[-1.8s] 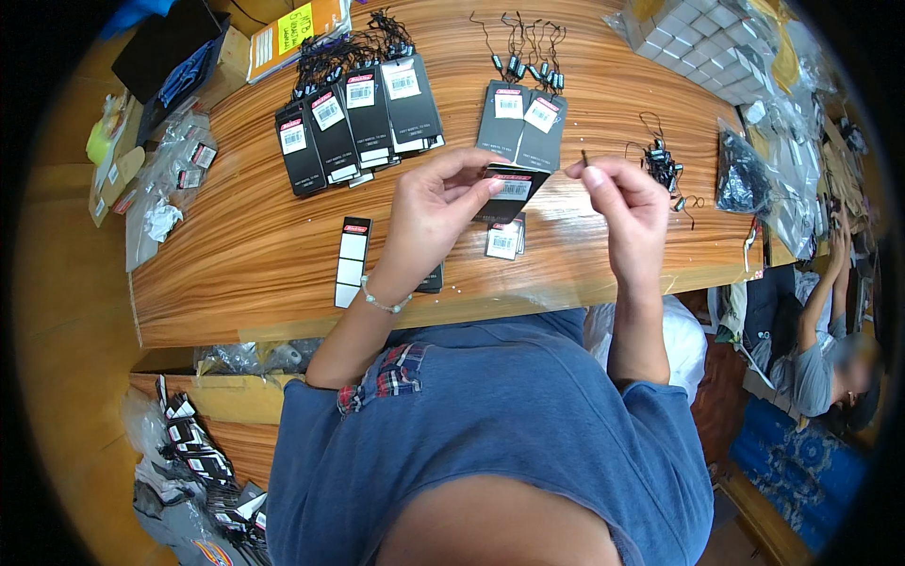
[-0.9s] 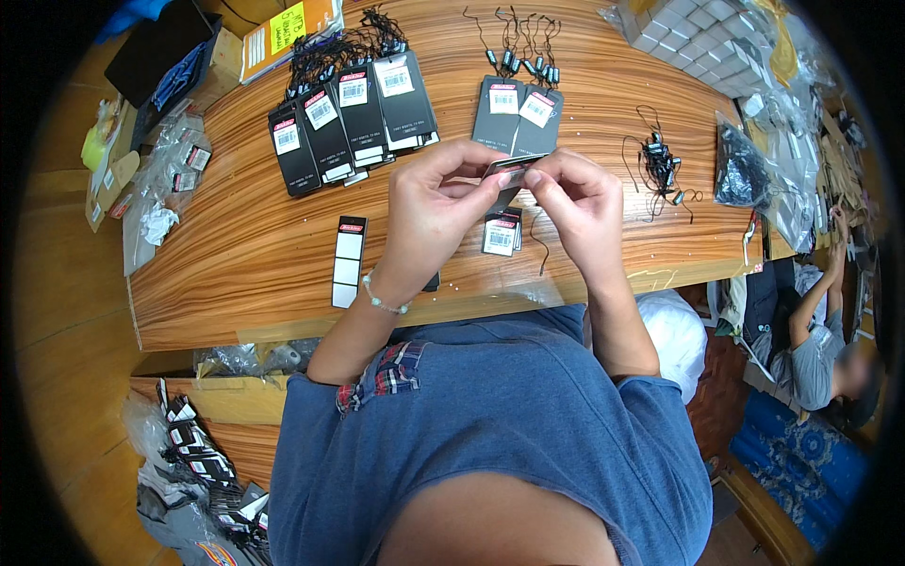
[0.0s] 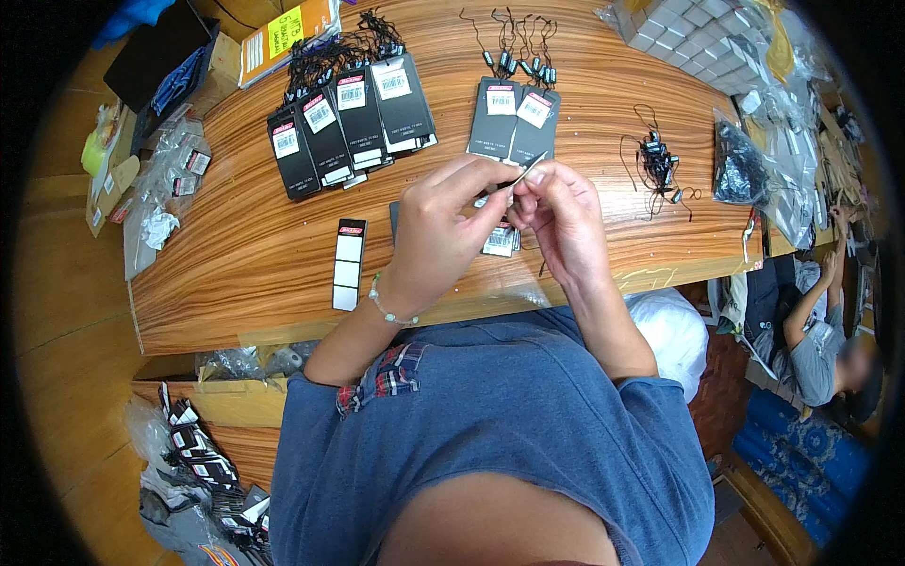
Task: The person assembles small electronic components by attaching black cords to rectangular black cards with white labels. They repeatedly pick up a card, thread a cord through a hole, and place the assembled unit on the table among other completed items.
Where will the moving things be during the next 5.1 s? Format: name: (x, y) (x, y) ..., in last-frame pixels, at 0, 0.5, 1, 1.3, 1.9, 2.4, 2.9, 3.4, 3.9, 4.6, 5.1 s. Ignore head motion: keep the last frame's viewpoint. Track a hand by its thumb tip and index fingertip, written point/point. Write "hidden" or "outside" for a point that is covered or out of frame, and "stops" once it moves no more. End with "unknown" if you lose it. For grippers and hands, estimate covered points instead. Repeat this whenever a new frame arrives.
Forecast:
black card with barcode label: (518, 178) (478, 130) (522, 182) (521, 236) (541, 224) (515, 218) (499, 222) (503, 211) (526, 191) (493, 180) (486, 183)
black cord with plastic seal: (542, 255) (542, 238) (560, 164) (500, 223) (588, 199) (534, 172) (528, 190) (530, 168) (541, 157) (543, 132) (492, 162)
narrow white label strip: (348, 265) (348, 265) (348, 265) (348, 265) (341, 279) (491, 192) (494, 193) (433, 111) (485, 190) (496, 227) (481, 208)
left hand: (501, 190)/(513, 174) (514, 199)/(535, 185) (510, 188)/(521, 161) (451, 204)/(444, 151) (357, 250)/(353, 223) (503, 171)/(502, 145) (507, 176)/(511, 149) (504, 185)/(520, 168) (478, 187)/(490, 174) (498, 166)/(495, 155) (490, 172)/(488, 151)
right hand: (532, 176)/(523, 184) (549, 175)/(537, 162) (638, 123)/(624, 120) (642, 164)/(625, 102) (625, 179)/(621, 146) (540, 171)/(551, 152) (541, 167)/(556, 162) (549, 157)/(538, 141) (630, 117)/(613, 114) (631, 102)/(609, 98) (577, 141)/(569, 121)

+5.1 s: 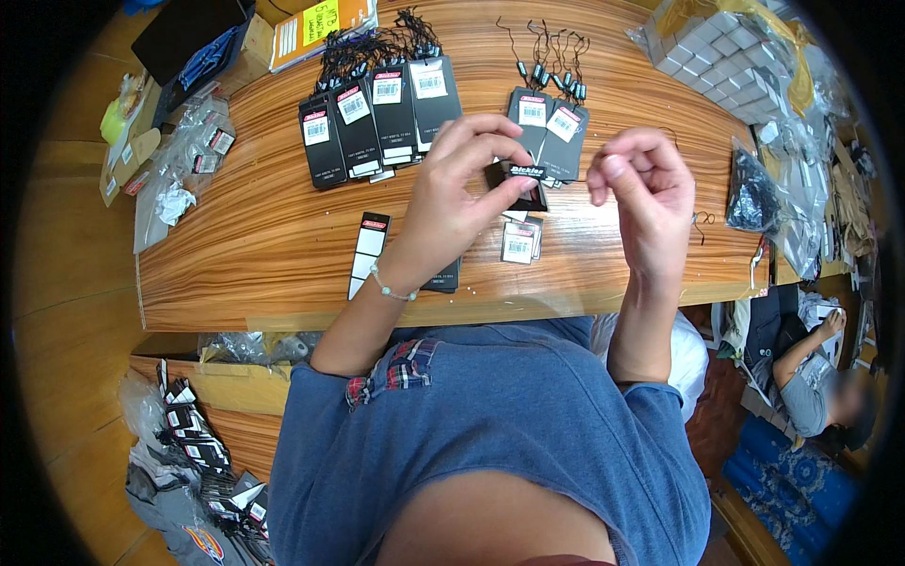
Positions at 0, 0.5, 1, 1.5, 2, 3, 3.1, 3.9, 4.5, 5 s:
black card with barcode label: (520, 191) (521, 221) (516, 242) (514, 245) (519, 251) (562, 147) (563, 147) (563, 138) stops
black cord with plastic seal: (527, 171) (530, 177) (531, 212) (532, 215) (550, 192) (616, 77) (613, 75) (574, 89) stops
narrow white label strip: (515, 215) hidden hidden hidden hidden (526, 170) (530, 172) (536, 164) (536, 164) hidden
black card with logo: (444, 276) (444, 276) (444, 276) (444, 276) (444, 276) (444, 276) (444, 276) (444, 276) (436, 243) (427, 237)
left hand: (523, 181)/(523, 160) (521, 185)/(524, 167) (515, 211)/(527, 197) (517, 217)/(530, 202) (542, 199)/(548, 148) (578, 123)/(577, 102) (577, 122)/(575, 102) (491, 210)/(484, 175) (433, 242)/(426, 194) (436, 210)/(435, 185)
right hand: (611, 160)/(604, 140) (557, 187)/(567, 168) (543, 218)/(553, 197) (545, 219)/(548, 202) (555, 204)/(548, 200) (670, 24)/(653, 25) (665, 20)/(648, 21) (573, 23)/(563, 25) (519, 209)/(538, 194) (513, 205)/(522, 186)

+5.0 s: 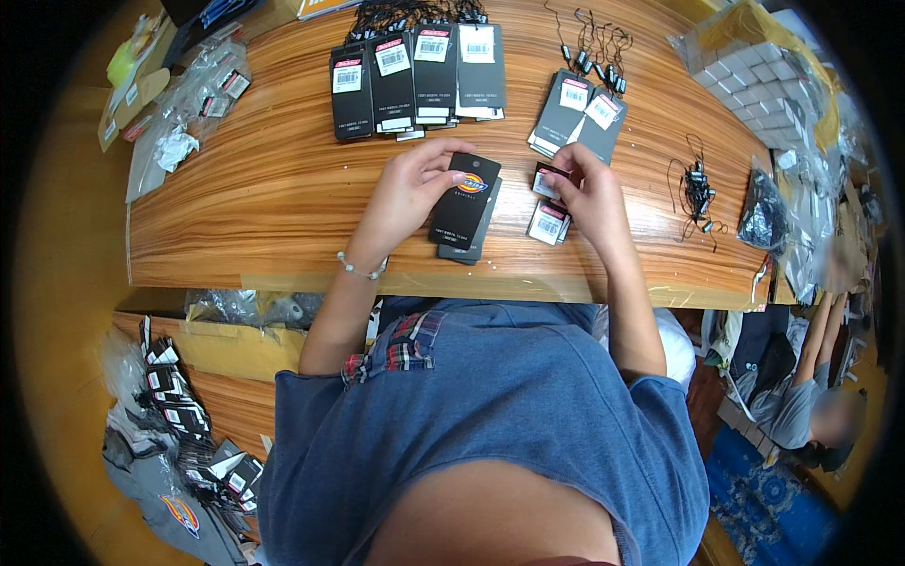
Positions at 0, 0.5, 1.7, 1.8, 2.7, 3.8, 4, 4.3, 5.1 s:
black card with logo: (464, 201) (531, 205) (655, 208) (672, 207) (599, 205) (605, 148) (608, 144) (609, 144) (627, 157)
small barcode tag: (550, 183) (521, 194) (641, 206) (660, 204) (591, 203) (591, 145) (595, 142) hidden hidden
black cord with plastic seal: hidden hidden (713, 181) (682, 175) (621, 183) (598, 211) (590, 189) (602, 184) (607, 196)
left hand: (469, 176)/(470, 151) (512, 190)/(515, 161) (629, 199)/(642, 189) (649, 197)/(663, 190) (587, 188)/(596, 179) (582, 146)/(592, 128) (585, 149)/(599, 132) (587, 151)/(602, 134) (594, 163)/(613, 148)
right hand: (544, 183)/(556, 166) (640, 179)/(648, 171) (723, 184)/(713, 165) (695, 183)/(685, 160) (737, 192)/(737, 157) (614, 150)/(635, 129) (612, 150)/(633, 131) (616, 145)/(634, 133) (625, 158)/(641, 136)

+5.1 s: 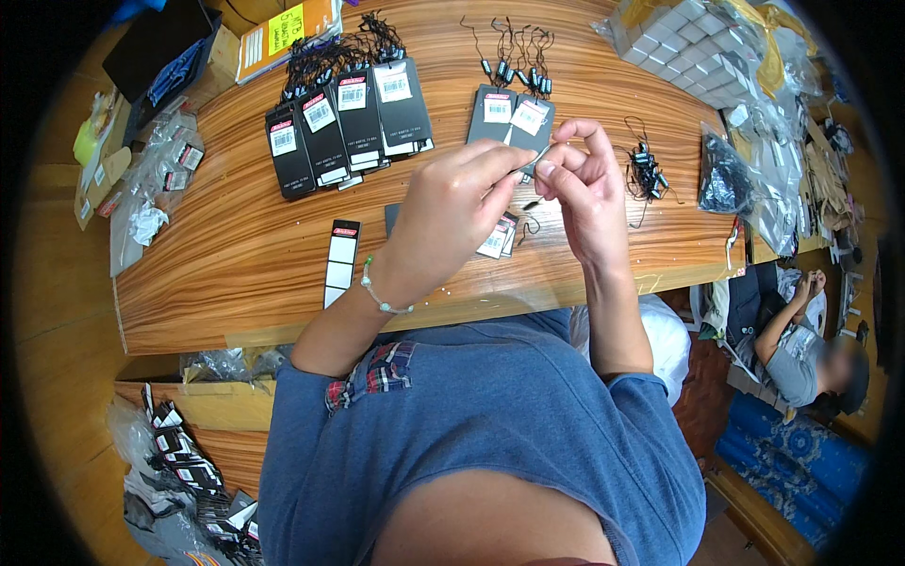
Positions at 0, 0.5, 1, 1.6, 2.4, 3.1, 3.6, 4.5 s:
black card with logo: (529, 166) (485, 122) (553, 190) (531, 198) (511, 183) (483, 217) (485, 223) (468, 206)
small barcode tag: hidden hidden hidden (531, 194) hidden hidden hidden (470, 200)
black cord with plastic seal: (532, 205) (530, 202) (577, 170) (490, 218) (570, 163) (490, 221) (499, 221) (510, 126)
narrow white label strip: (341, 263) (341, 263) (341, 263) (341, 263) (340, 266) (478, 187) (495, 170) (426, 97)
left hand: (510, 177)/(526, 157) (516, 184)/(533, 169) (529, 195)/(549, 189) (475, 189)/(483, 133) (338, 260)/(332, 216) (475, 171)/(473, 151) (479, 176)/(485, 157) (481, 155)/(497, 139)
right hand: (542, 164)/(555, 136) (557, 164)/(547, 146) (610, 134)/(604, 135) (650, 133)/(651, 87) (634, 149)/(627, 123) (514, 174)/(523, 137) (518, 172)/(526, 132) (527, 135)/(514, 117)

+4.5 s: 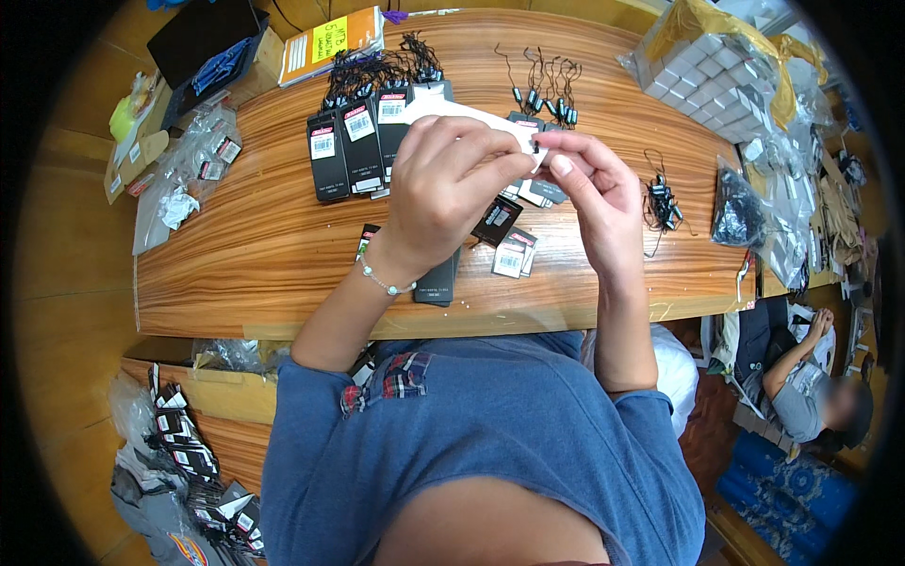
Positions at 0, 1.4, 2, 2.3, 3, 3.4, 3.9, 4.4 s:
black card with logo: (495, 221) (547, 188) (529, 183) (522, 217) (541, 227) (505, 217) (518, 229) (534, 224)
small barcode tag: (498, 215) hidden hidden (525, 209) (517, 210) (513, 211) (526, 217) (538, 205)
black cord with plastic seal: (537, 150) (549, 183) (540, 169) (539, 165) (546, 183) (549, 188) (574, 158) (606, 174)
narrow white label strip: (467, 117) hidden hidden hidden hidden hidden (499, 270) (497, 266)
left hand: (511, 175)/(526, 161) (539, 194)/(537, 175) (526, 166)/(527, 147) (523, 160)/(522, 140) (523, 181)/(539, 166) (522, 185)/(539, 172) (537, 183)/(533, 144) (558, 207)/(559, 171)
right hand: (553, 159)/(542, 142) (647, 139)/(629, 130) (604, 159)/(605, 136) (563, 177)/(575, 156) (568, 184)/(580, 161) (556, 182)/(567, 169) (581, 162)/(564, 158) (640, 147)/(625, 138)

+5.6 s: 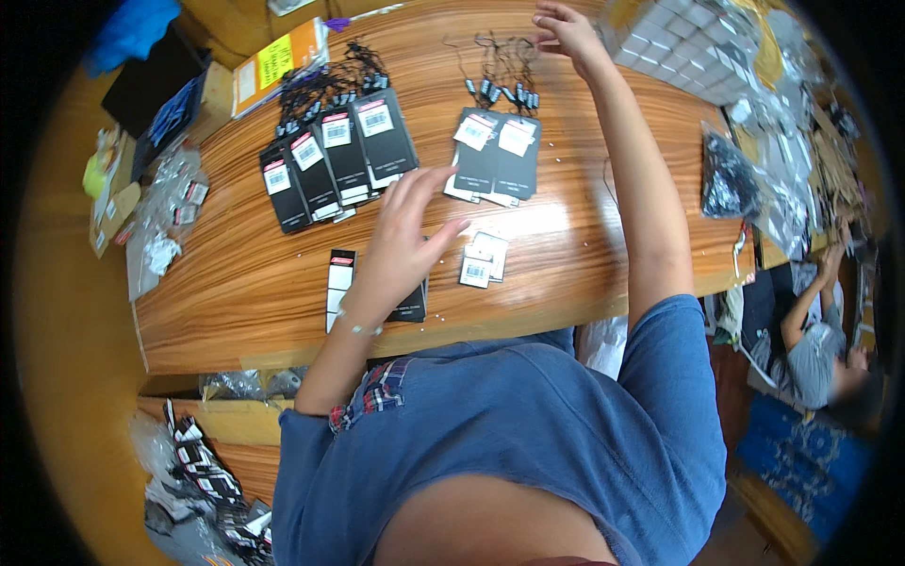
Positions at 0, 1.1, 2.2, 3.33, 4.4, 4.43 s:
black card with logo: (410, 294) (399, 278) (492, 270) (511, 259) (493, 284) (493, 283)
small barcode tag: (475, 267) (485, 257) (492, 263) (508, 257) (499, 283) (498, 281)
black cord with plastic seal: hidden hidden (660, 193) (506, 211) (516, 229) (513, 227)
left hand: (462, 220)/(453, 172) (397, 263)/(388, 239) (476, 250)/(480, 236) (506, 246)/(516, 237) (501, 263)/(509, 255) (497, 258)/(506, 251)
right hand: (542, 15)/(535, 14) (495, 252)/(503, 232) (658, 199)/(667, 196) (520, 213)/(512, 202) (598, 137)/(596, 121) (599, 136)/(598, 120)

